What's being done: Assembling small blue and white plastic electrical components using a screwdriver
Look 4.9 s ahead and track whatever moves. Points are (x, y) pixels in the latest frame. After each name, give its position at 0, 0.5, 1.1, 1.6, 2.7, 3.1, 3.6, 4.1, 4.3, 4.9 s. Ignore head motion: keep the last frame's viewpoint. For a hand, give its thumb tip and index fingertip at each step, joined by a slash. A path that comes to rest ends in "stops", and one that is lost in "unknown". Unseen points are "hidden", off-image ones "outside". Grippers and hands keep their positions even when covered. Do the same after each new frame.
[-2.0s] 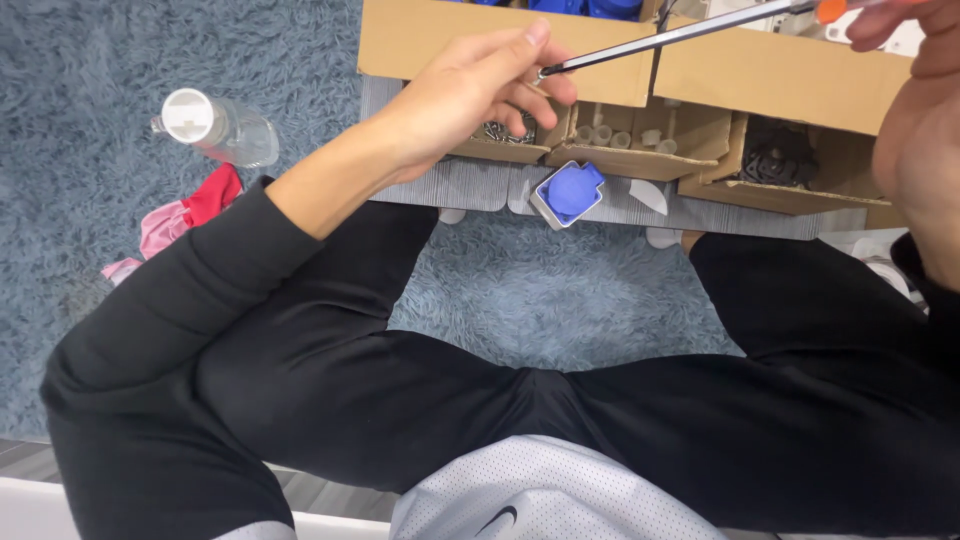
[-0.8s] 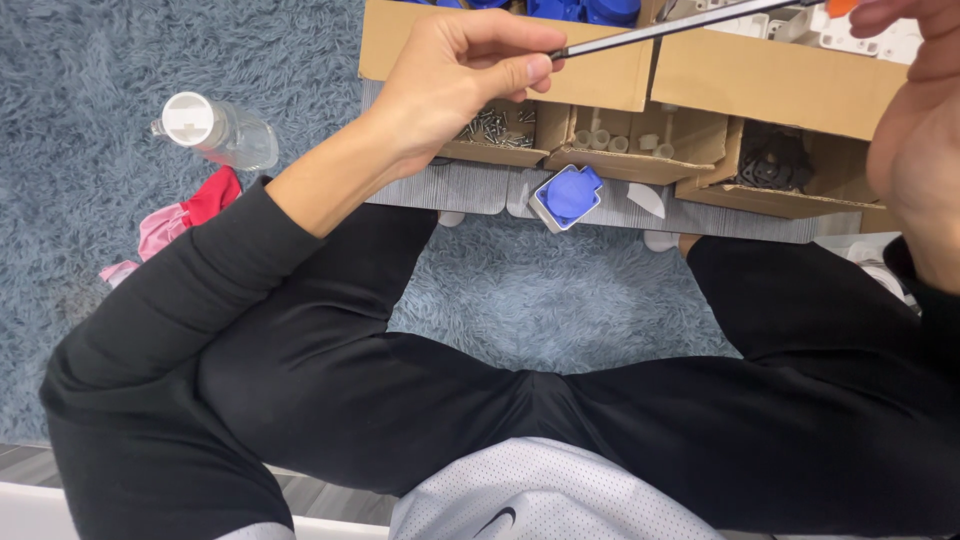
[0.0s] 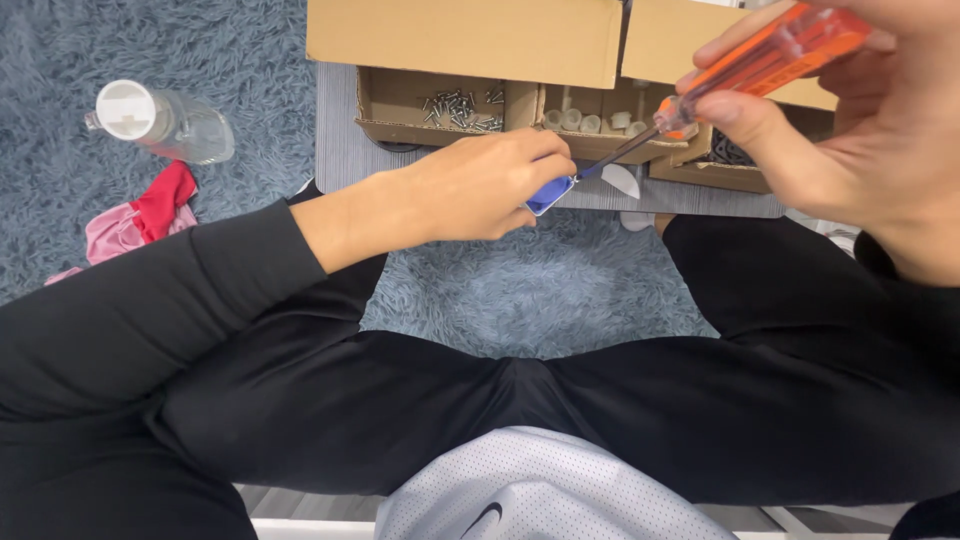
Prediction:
orange-handled screwdriver: (690, 108) (656, 114) (652, 117) (640, 129) (644, 138) (650, 128) (646, 136) (648, 123) (658, 115) (659, 119)
left hand: (525, 224)/(566, 168) (496, 194)/(556, 173) (507, 183)/(550, 178) (510, 182)/(543, 179) (510, 180)/(539, 179) (516, 178)/(548, 173) (519, 177)/(543, 175) (462, 296)/(459, 292) (387, 390)/(372, 361) (402, 390)/(394, 373)
right hand: (707, 95)/outside (667, 117)/(712, 6) (624, 116)/(727, 22) (668, 139)/(648, 19) (676, 151)/(664, 21) (614, 144)/(689, 57) (666, 145)/(653, 22) (621, 150)/(650, 61) (627, 155)/(645, 65) (640, 158)/(652, 70)

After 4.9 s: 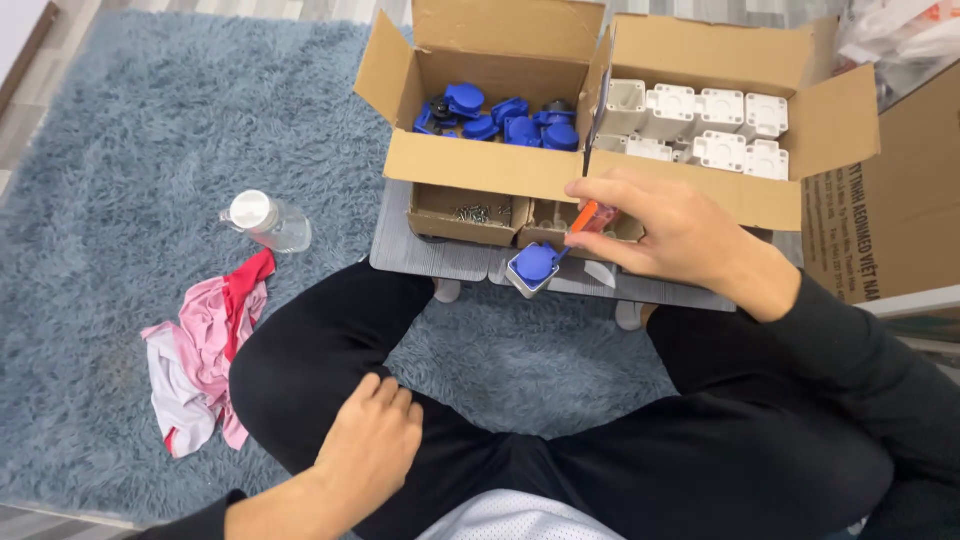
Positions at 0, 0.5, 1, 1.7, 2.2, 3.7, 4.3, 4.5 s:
left hand: (405, 436)/(401, 422) (413, 440)/(399, 424) (410, 418)/(396, 405) (417, 391)/(419, 397) (434, 337)/(435, 345) (515, 291)/(542, 261) stops
right hand: (576, 246)/(572, 194) (576, 244)/(574, 191) (575, 241)/(572, 193) (576, 239)/(573, 194) (572, 239)/(558, 178) (557, 225)/(586, 179) (576, 231)/(560, 169) (564, 217)/(601, 189)

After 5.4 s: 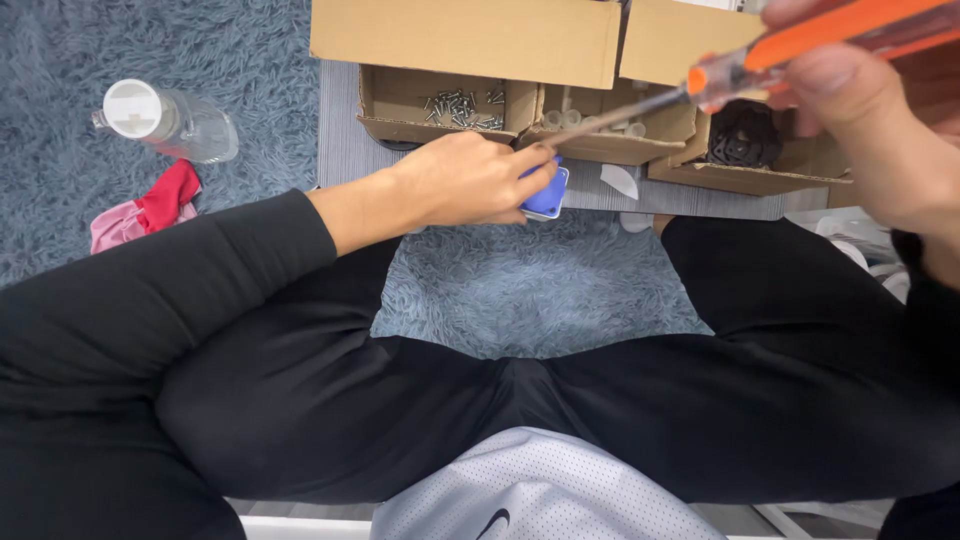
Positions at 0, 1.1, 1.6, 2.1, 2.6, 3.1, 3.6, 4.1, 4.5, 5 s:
orange-handled screwdriver: (720, 78) (560, 73) (664, 2) outside outside (714, 16) (684, 60) (586, 156) (526, 140) (547, 160)
blue and white electrical socket: (543, 189) (560, 169) (562, 189) (562, 189) (562, 189) (562, 189) (562, 189) (562, 189) (562, 189) (548, 194)
small silver screw: hidden hidden (457, 79) (489, 33) (487, 35) (498, 73) (523, 158) (550, 268) (568, 230) (579, 214)
left hand: (522, 224)/(548, 162) (562, 196)/(594, 179) outside (477, 19)/(520, 8) (483, 40)/(506, 22) (502, 80)/(509, 30) (525, 172)/(552, 143) (604, 203)/(622, 34) (531, 118)/outside (560, 152)/(587, 69)
right hand: (805, 62)/(758, 62) (587, 89)/(599, 32) outside outside outside unknown

